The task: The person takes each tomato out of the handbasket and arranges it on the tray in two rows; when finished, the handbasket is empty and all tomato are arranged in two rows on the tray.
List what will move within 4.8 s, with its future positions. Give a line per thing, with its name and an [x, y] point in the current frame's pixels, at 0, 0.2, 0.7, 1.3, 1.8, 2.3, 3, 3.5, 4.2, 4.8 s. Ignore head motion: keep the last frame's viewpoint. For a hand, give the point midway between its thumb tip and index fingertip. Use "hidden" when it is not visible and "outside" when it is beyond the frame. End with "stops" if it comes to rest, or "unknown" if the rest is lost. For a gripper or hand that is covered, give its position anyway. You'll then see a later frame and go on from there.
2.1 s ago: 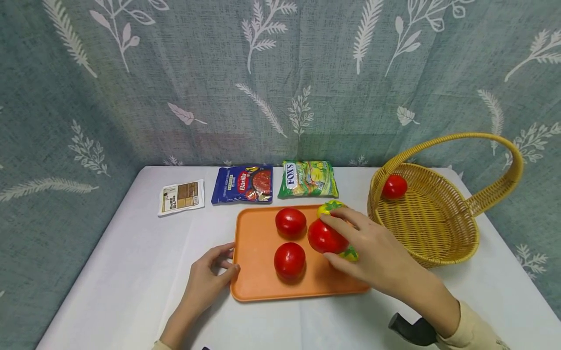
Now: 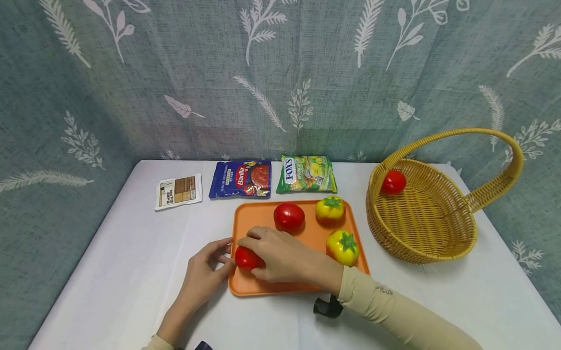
right hand: [240, 258] [240, 261] [237, 265] [263, 254] [312, 247] [329, 242] [359, 229] [371, 223] [386, 208] [390, 195]

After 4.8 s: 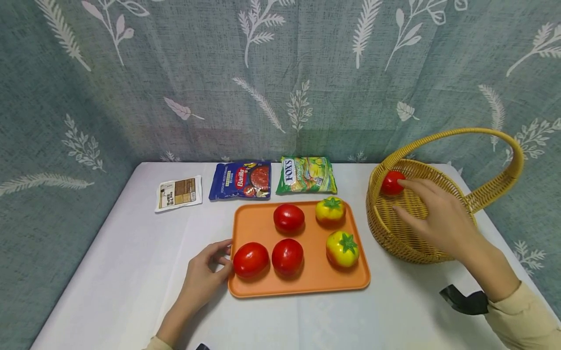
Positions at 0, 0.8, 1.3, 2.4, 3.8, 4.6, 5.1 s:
right hand: [389, 196] [389, 172] [386, 173] [377, 182] [377, 186] [385, 183] [387, 185]

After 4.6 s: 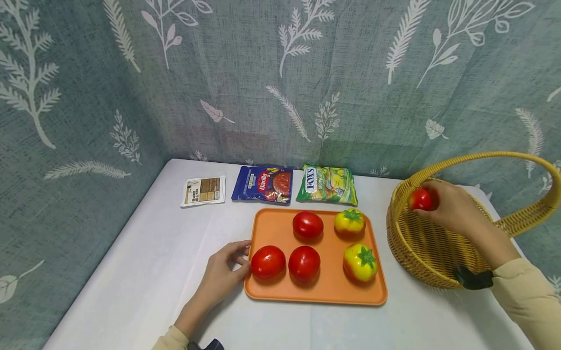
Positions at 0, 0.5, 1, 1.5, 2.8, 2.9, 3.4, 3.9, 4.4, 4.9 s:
red tomato with yellowish top: [423, 199] [427, 202] [433, 209] [439, 217] [381, 204] [375, 203] [343, 195] [305, 203] [288, 206] [277, 214]
right hand: [409, 199] [411, 201] [420, 208] [427, 217] [368, 208] [362, 207] [329, 198] [290, 204] [273, 206] [262, 213]

